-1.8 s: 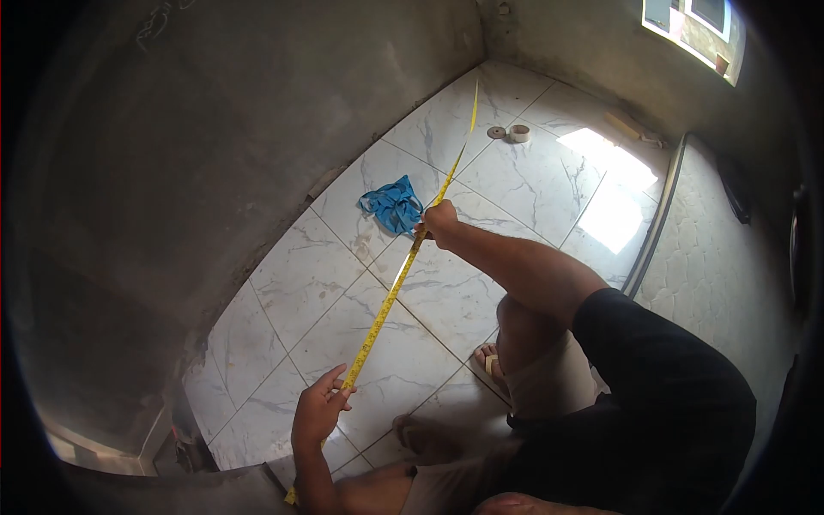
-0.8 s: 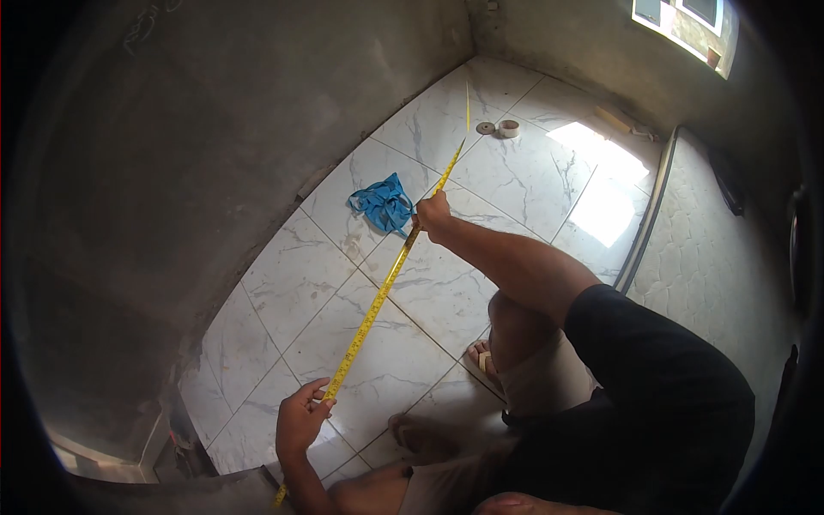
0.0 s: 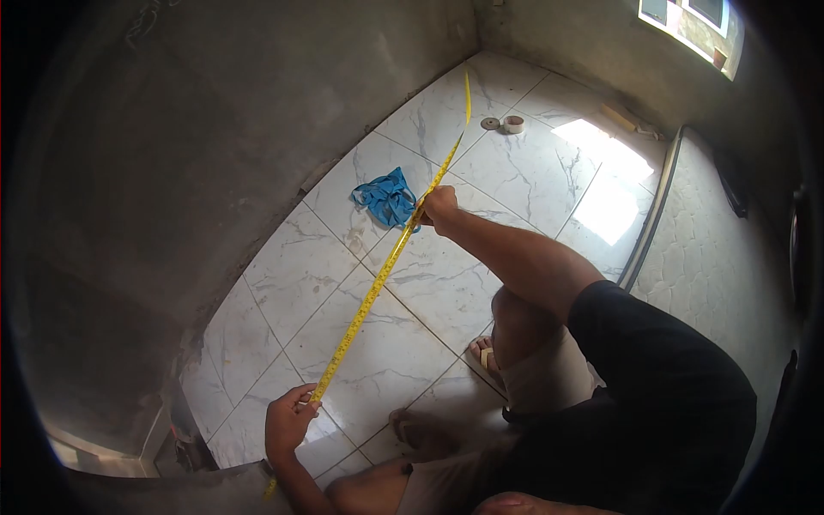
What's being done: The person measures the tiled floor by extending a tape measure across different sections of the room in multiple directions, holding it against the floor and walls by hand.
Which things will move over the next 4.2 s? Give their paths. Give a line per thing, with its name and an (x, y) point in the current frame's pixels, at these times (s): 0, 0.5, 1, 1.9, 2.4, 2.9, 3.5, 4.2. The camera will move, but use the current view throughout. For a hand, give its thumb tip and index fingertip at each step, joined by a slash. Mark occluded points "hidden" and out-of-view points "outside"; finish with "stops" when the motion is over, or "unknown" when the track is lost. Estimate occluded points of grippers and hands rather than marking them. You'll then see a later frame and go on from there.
yellow tape measure blade: (397, 251) (401, 257) (417, 259) (398, 253) (395, 258) (404, 256) (389, 262) (408, 264)
left hand: (318, 405)/(314, 386) (311, 407)/(308, 392) (302, 409)/(301, 397) (308, 406)/(303, 393) (323, 409)/(323, 399) (301, 413)/(302, 402) (331, 401)/(329, 393) (297, 420)/(294, 415)
right hand: (431, 193)/(430, 194) (431, 206)/(429, 205) (452, 199)/(458, 199) (420, 210)/(419, 205) (417, 214)/(414, 210) (442, 199)/(442, 197) (401, 234)/(398, 233) (436, 210)/(439, 210)

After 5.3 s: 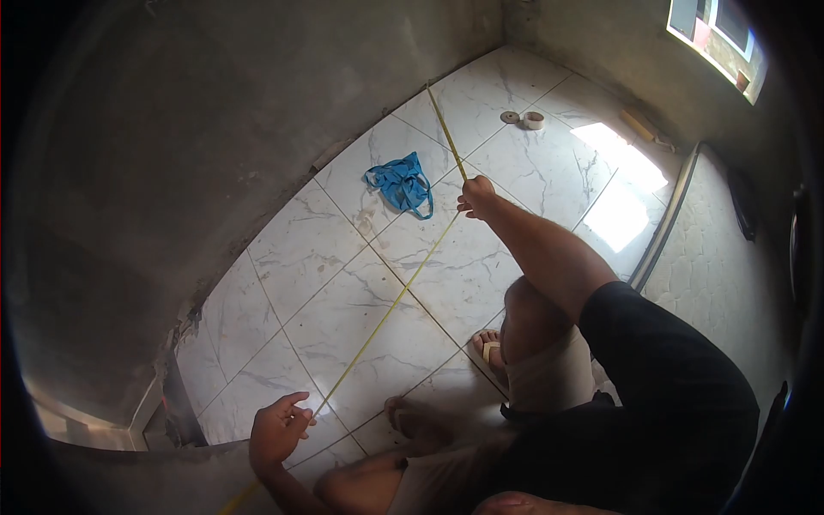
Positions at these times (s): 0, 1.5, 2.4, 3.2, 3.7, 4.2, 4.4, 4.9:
yellow tape measure blade: (434, 250) (410, 230) (407, 223) (408, 225) (402, 237) (398, 234) (396, 234) (381, 270)
left hand: (307, 413)/(307, 401) (289, 398)/(292, 397) (296, 395)/(298, 395) (297, 394)/(300, 393) (305, 393)/(306, 391) (299, 384)/(304, 386) (297, 383)/(300, 384) (303, 381)/(301, 372)
right hand: (467, 189)/(464, 191) (445, 179)/(440, 177) (443, 167)/(433, 168) (442, 171)/(436, 170) (431, 179)/(435, 173) (435, 178)/(432, 179) (435, 180)/(433, 179) (439, 184)/(438, 183)

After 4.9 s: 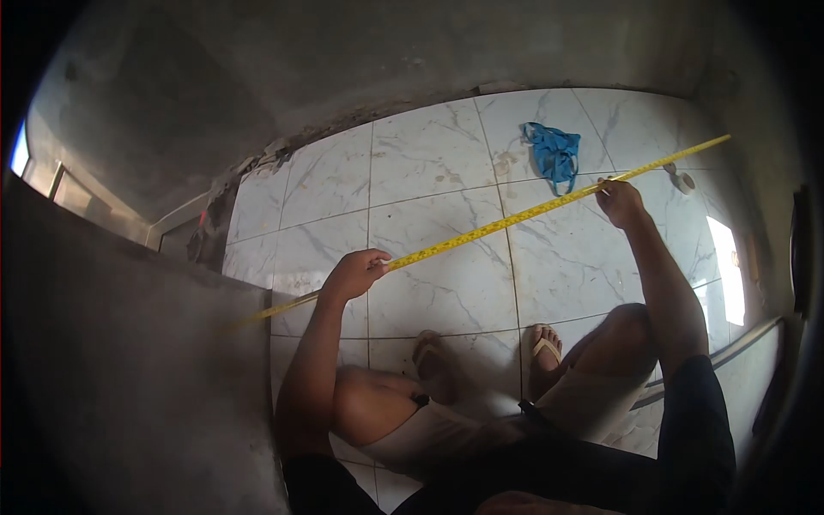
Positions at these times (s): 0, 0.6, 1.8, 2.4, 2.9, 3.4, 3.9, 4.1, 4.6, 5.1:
yellow tape measure blade: (525, 215) (509, 227) (524, 220) (531, 213) (537, 208) (526, 198) (528, 195) (530, 199) (530, 199) (516, 189)
left hand: (386, 269)/(387, 259) (399, 273)/(388, 239) (404, 284)/(397, 260) (409, 285)/(403, 262) stops

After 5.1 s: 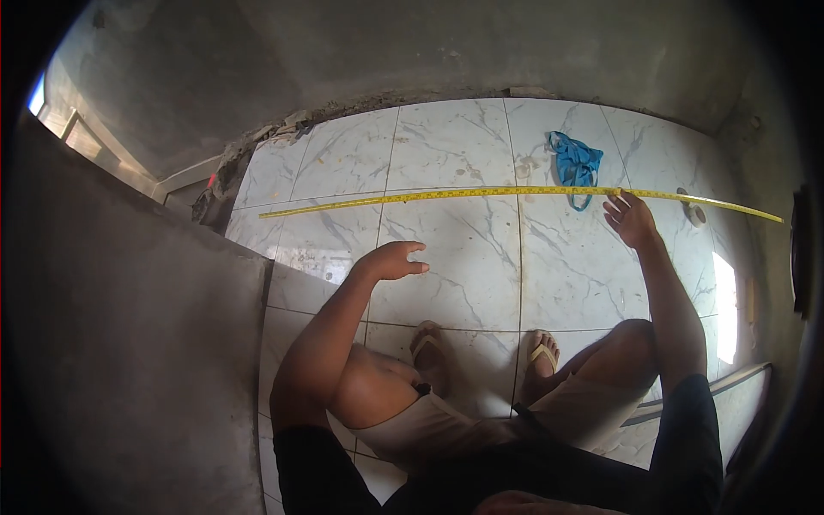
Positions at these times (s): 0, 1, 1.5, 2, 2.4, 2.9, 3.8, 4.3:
yellow tape measure blade: (541, 191) (598, 199) (608, 195) (602, 192) (601, 191) (604, 187) (603, 183) (610, 195)
right hand: (623, 191)/(617, 191) (625, 188)/(614, 194) (625, 187)/(619, 191) (625, 187)/(622, 192) (630, 187)/(627, 190) (637, 187)/(633, 186) (635, 185)/(633, 181) (637, 194)/(629, 195)

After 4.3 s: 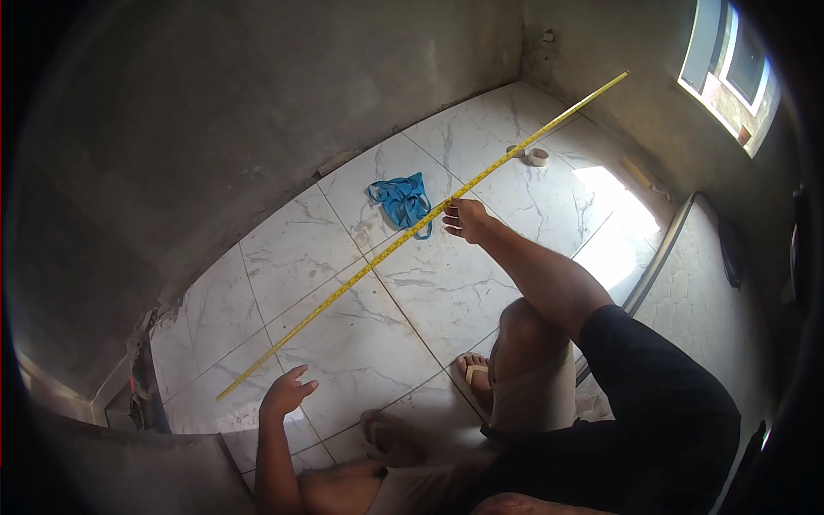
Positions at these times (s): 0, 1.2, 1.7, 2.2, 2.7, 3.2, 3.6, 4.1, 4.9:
yellow tape measure blade: (429, 218) (418, 217) (417, 219) (419, 220) (422, 218) (421, 219) (415, 220) (406, 221) (398, 218)
right hand: (452, 199)/(446, 205) (438, 203)/(437, 205) (438, 201)/(436, 205) (442, 199)/(439, 201) (443, 197)/(442, 201) (441, 199)/(437, 203) (438, 204)/(433, 201) (430, 210)/(426, 203) (425, 218)/(423, 200)

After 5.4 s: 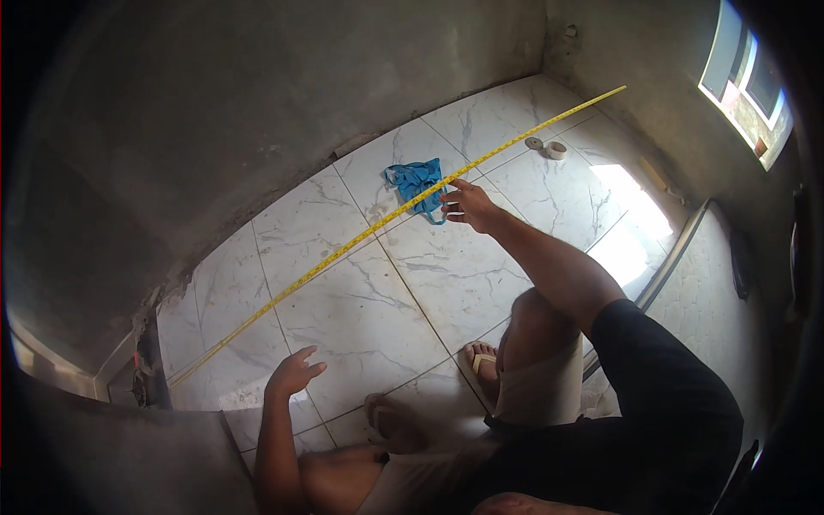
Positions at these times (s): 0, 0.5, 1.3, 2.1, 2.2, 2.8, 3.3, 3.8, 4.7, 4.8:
yellow tape measure blade: (416, 200) (422, 202) (420, 202) (413, 198) (412, 198) (412, 192) (413, 191) (403, 192) (385, 217) (382, 212)
right hand: (444, 197)/(442, 184) (450, 189)/(446, 187) (451, 188)/(447, 187) (443, 199)/(442, 183) (443, 200)/(442, 183) (439, 206)/(454, 173) (438, 205)/(455, 173) (428, 200)/(435, 178) (442, 177)/(441, 183) (444, 169)/(440, 177)

